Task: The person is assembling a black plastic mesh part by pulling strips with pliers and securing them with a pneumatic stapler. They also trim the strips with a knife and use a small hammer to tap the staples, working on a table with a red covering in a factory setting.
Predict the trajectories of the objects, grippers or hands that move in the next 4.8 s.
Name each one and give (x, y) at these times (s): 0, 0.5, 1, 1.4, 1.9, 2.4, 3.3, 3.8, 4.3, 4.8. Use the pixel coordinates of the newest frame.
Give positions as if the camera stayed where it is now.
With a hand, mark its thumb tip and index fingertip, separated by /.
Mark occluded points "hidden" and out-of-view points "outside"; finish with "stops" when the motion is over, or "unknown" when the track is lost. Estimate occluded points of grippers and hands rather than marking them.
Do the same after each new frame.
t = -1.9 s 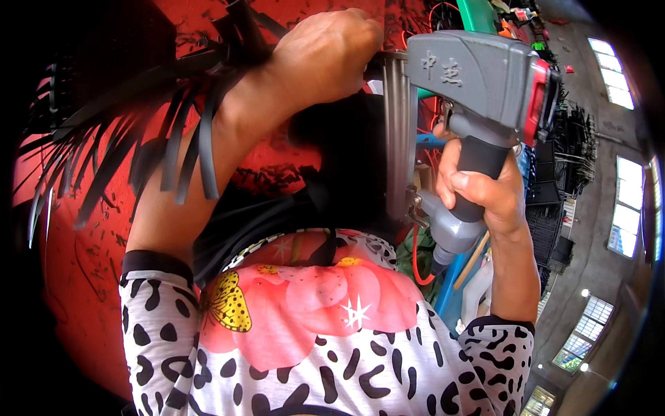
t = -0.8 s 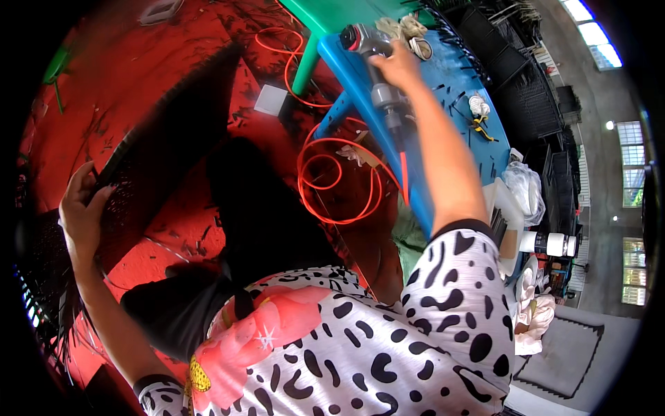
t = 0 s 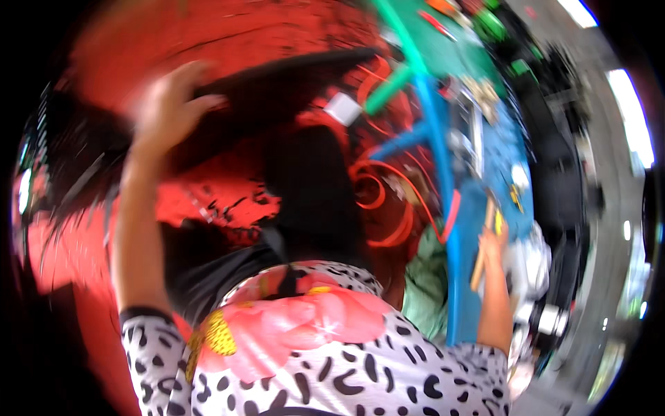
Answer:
wooden-handled hammer: (485, 237) (387, 106) (177, 109) (260, 93) (490, 214) (470, 216) stops
yellow-handled cutters: (499, 220) (499, 220) (499, 220) (499, 220) (499, 220) (515, 230) (223, 79) (402, 86) (487, 220) (473, 230)
black woven plastic mesh panel: (192, 120) (143, 153) (136, 150) (156, 136) (211, 115) (170, 126) (134, 145) (133, 146) (166, 137) (193, 122)
left hand: (221, 90)/(221, 54) (218, 101)/(213, 43) (220, 97)/(210, 39) (227, 100)/(224, 40) (192, 94)/(200, 45) (213, 98)/(211, 43) (213, 96)/(214, 45) (210, 94)/(197, 39) (201, 93)/(217, 51) (167, 79)/(179, 53)
right hand: (494, 235)/(503, 233) (421, 134)/(433, 88) (302, 111)/(280, 66) (371, 117)/(376, 72) (479, 203)/(494, 198) (506, 219)/(520, 216) (276, 79)/(264, 52) (431, 98)/(444, 77) (489, 187)/(503, 178) (507, 224)/(507, 222)

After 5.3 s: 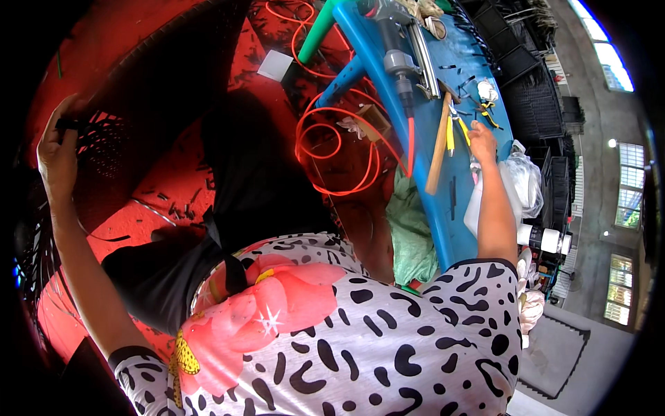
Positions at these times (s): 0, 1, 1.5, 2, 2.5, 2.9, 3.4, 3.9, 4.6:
long-nosed metal pliers: (474, 164) (482, 170) (209, 156) (124, 176) (112, 180) (114, 174) (110, 192) (96, 204) (102, 203)
black woven plastic mesh panel: (109, 146) (68, 194) (66, 195) (61, 197) (53, 197) (53, 201) (53, 207) stops
left hand: (68, 128)/(72, 98) (86, 112)/(88, 89) (101, 106)/(100, 92) (100, 107)/(100, 94) (97, 113)/(96, 104) stops
right hand: (468, 128)/(471, 122) (483, 141)/(484, 139) (203, 100)/(197, 114) (119, 135)/(118, 158) (111, 132)/(107, 155) (118, 132)/(115, 149) (113, 143)/(110, 163) (113, 132)/(104, 152) (113, 141)/(107, 163)

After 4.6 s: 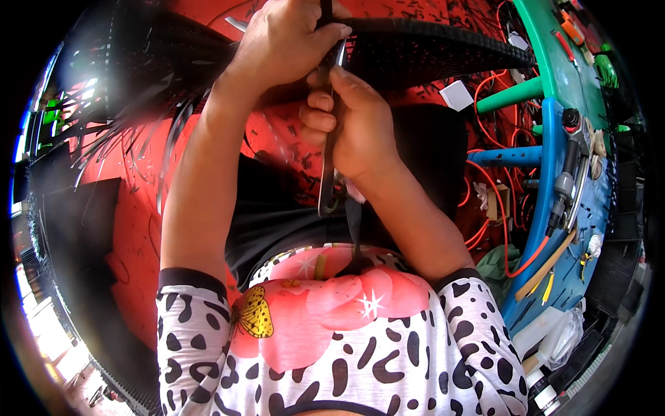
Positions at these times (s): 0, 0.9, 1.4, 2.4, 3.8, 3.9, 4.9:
long-nosed metal pliers: (331, 125) (307, 174) (320, 151) (494, 203) (538, 311) (538, 311) hidden
black woven plastic mesh panel: (213, 64) (212, 80) (221, 84) (220, 97) (215, 90) (215, 89) (230, 93)
left hand: (340, 28)/(337, 20) (345, 45)/(344, 35) (342, 51)/(340, 37) (338, 58)/(340, 46) (329, 34)/(348, 17) (329, 33)/(349, 16) (409, 138)/(393, 123)
right hand: (338, 64)/(316, 77) (335, 76)/(322, 85) (345, 80)/(337, 92) (489, 156)/(474, 152) (361, 57)/(369, 50) (358, 53)/(368, 46) (391, 34)/(388, 22)

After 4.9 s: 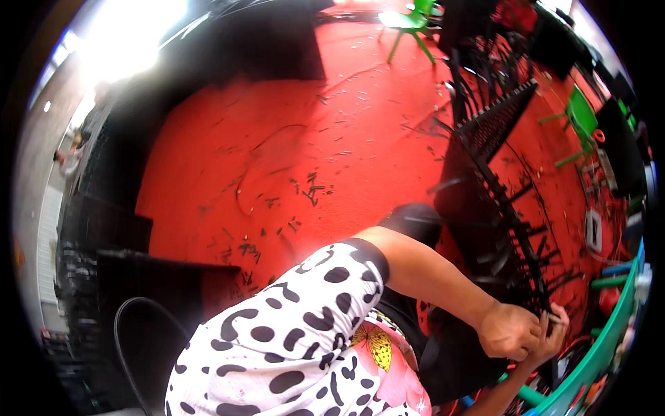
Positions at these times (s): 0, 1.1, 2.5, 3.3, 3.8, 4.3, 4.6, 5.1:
black woven plastic mesh panel: (488, 224) (467, 200) (511, 236) (512, 241) (504, 237) (505, 235) (509, 238) (512, 237)
left hand: (506, 358)/(511, 346) (531, 300)/(530, 291) (539, 309)/(545, 295) (530, 299)/(546, 304) (529, 297)/(547, 306) (530, 295)/(547, 306) (530, 301)/(545, 304) (536, 291)/(549, 299)
right hand: (549, 312)/(555, 306) (558, 307)/(553, 301) (588, 280)/(576, 291) (554, 283)/(551, 278) (548, 301)/(544, 291) (538, 306)/(535, 292) (539, 308)/(539, 286) (530, 306)/(536, 304)

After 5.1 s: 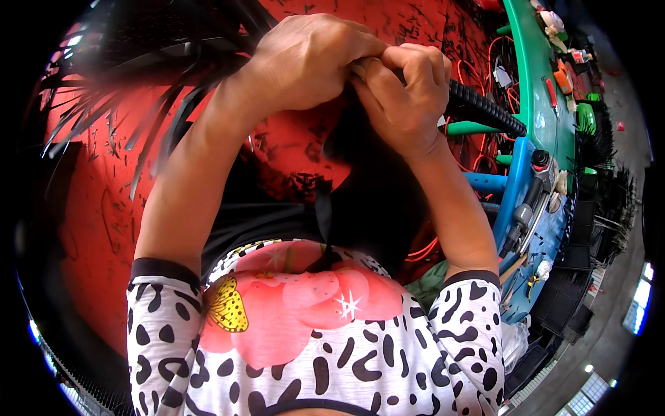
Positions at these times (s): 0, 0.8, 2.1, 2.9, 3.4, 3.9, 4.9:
gray pneumatic stapler: (533, 198) (533, 198) (533, 198) (549, 212) (447, 191) (442, 177) (531, 205)
black woven plastic mesh panel: (223, 57) (221, 76) (260, 44) (230, 68) (223, 64) (224, 68) (237, 56)
left hand: (342, 53)/(375, 42) (345, 81)/(351, 60) (350, 62)/(360, 46) (353, 74)/(368, 57) (363, 66)/(377, 60) (367, 78)/(378, 71) (355, 59)/(363, 40)
right hand: (358, 74)/(359, 65) (388, 66)/(391, 61) (527, 148)/(534, 145) (544, 202)/(546, 205) (451, 258)/(446, 180) (442, 246)/(438, 187) (527, 186)/(531, 185)

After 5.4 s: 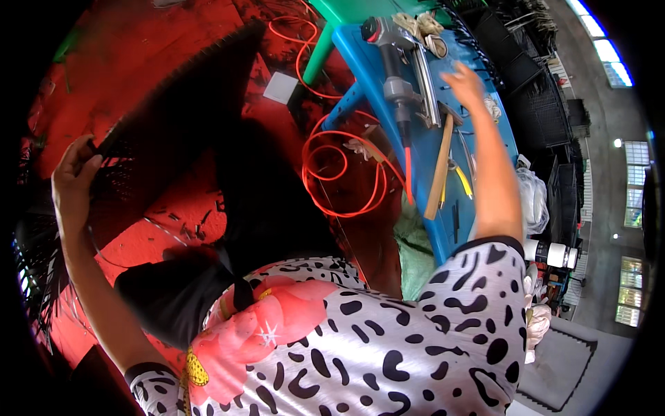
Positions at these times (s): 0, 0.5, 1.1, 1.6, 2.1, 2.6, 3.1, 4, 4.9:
yellow-handled cutters: (454, 176) (454, 176) (464, 155) (138, 190) (120, 204) (119, 202) (106, 164) (121, 139) hidden
black woven plastic mesh panel: (120, 182) (115, 174) (78, 219) (72, 235) (70, 239) (67, 232) (74, 227) (76, 235) (76, 244)
left hand: (95, 156)/(93, 136) (86, 143)/(81, 125) (104, 145)/(95, 115) (139, 194)/(97, 125) (126, 193)/(103, 133) (137, 196)/(92, 130) (113, 155)/(100, 131) (101, 167)/(101, 137) (59, 157)/(67, 124)
right hand: (440, 70)/(453, 64) (475, 148)/(483, 144) (481, 154)/(481, 150) (176, 129)/(164, 119) (140, 159)/(135, 149) (125, 209)/(124, 165) (170, 157)/(151, 103) (185, 94)/(150, 91) (101, 159)/(86, 131)

